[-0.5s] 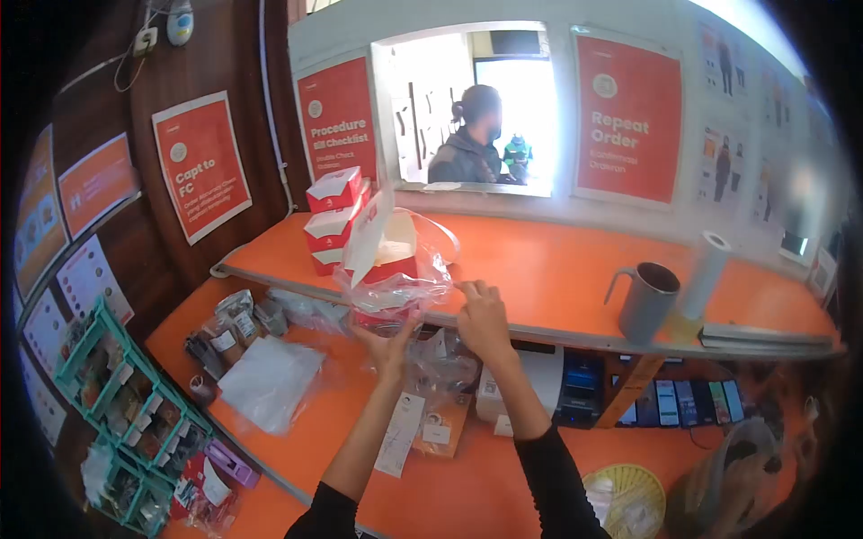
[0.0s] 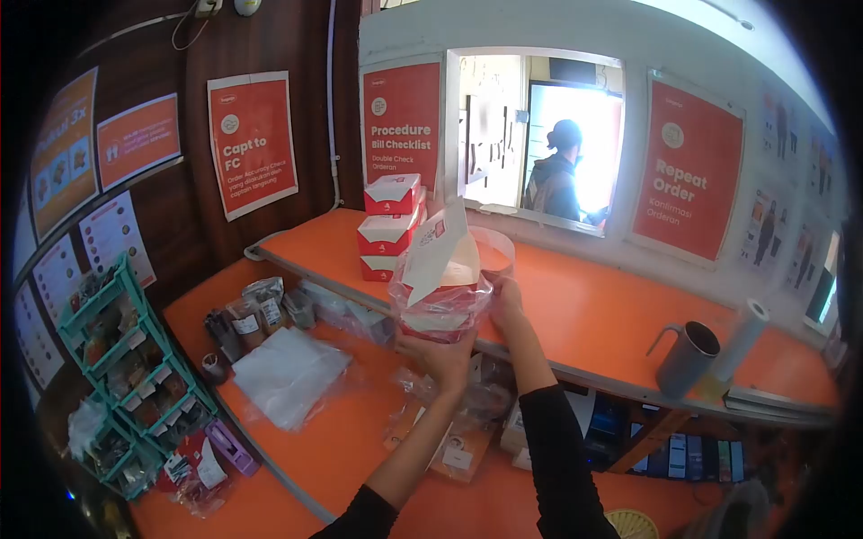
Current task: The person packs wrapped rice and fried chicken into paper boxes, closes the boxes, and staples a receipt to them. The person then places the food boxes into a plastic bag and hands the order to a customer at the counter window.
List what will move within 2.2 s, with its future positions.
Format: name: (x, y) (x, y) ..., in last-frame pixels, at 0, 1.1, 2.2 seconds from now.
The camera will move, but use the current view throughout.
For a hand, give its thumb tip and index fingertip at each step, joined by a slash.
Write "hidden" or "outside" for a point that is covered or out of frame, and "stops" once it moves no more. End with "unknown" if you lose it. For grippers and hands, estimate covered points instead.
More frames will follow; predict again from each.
open red and white food box with plastic bag and receipt: (441, 283) (261, 446) (154, 507)
left hand: (473, 325)/(397, 323) (276, 500)/(237, 455) (150, 492)/(139, 481)
right hand: (486, 279)/(476, 267) (288, 397)/(283, 387) (197, 521)/(197, 519)

